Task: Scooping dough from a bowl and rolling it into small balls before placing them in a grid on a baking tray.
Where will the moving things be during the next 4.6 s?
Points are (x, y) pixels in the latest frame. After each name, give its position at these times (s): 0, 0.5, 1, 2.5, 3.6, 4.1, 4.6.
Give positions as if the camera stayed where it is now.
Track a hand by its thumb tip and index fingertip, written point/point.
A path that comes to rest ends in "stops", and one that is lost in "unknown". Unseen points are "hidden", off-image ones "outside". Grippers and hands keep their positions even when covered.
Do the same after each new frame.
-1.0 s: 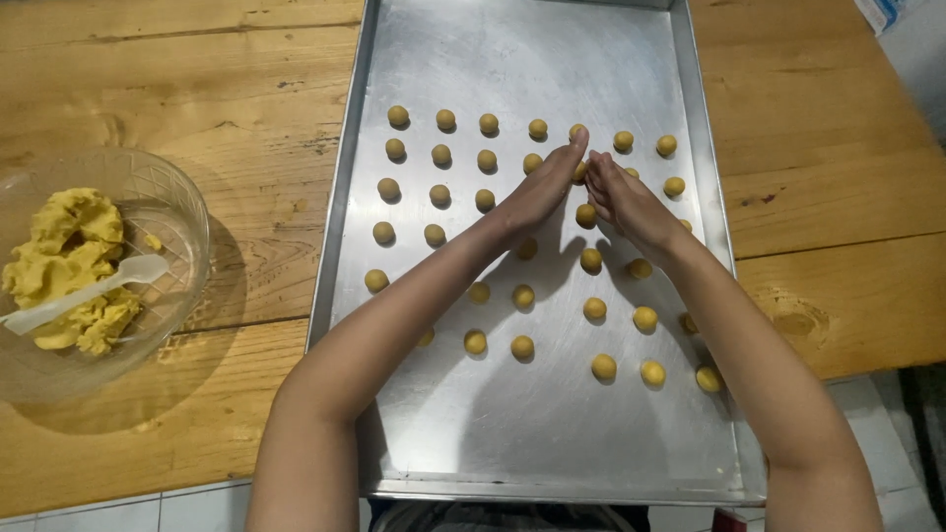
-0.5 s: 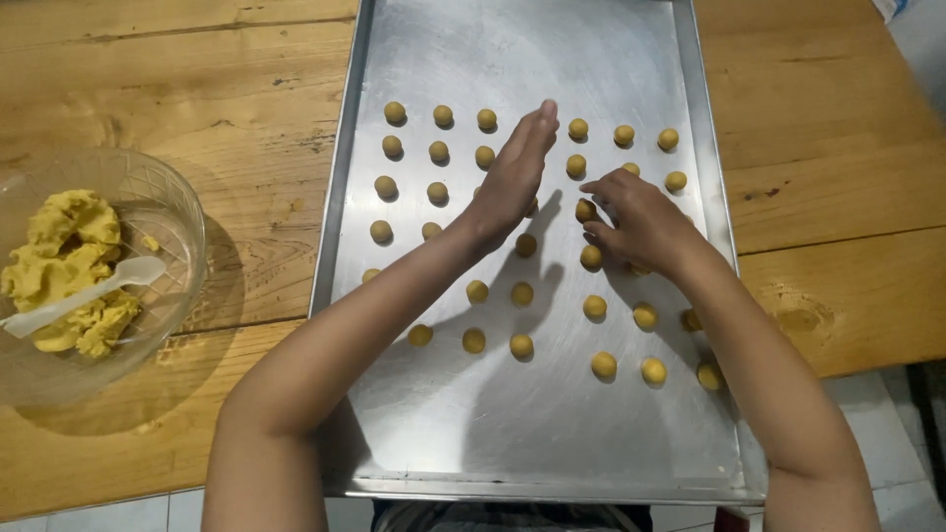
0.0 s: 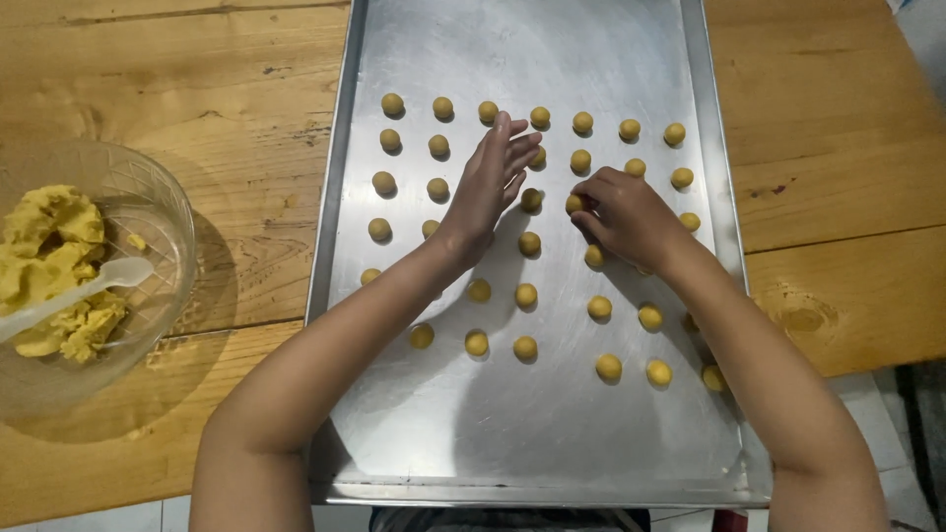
small yellow dough ball: (594, 256) (594, 256) (596, 257) (578, 245) stops
left hand: (500, 112)/(529, 125) (499, 112)/(528, 131) (503, 114)/(534, 136) (526, 257)/(530, 235) (475, 248)/(492, 246) (469, 293)/(485, 275) (468, 281)/(476, 284)
right hand: (572, 217)/(575, 195) (598, 208)/(597, 180) (597, 282)/(593, 247) (575, 220)/(571, 201) (571, 267)/(565, 255) (533, 306)/(537, 286) (532, 308)/(535, 290)

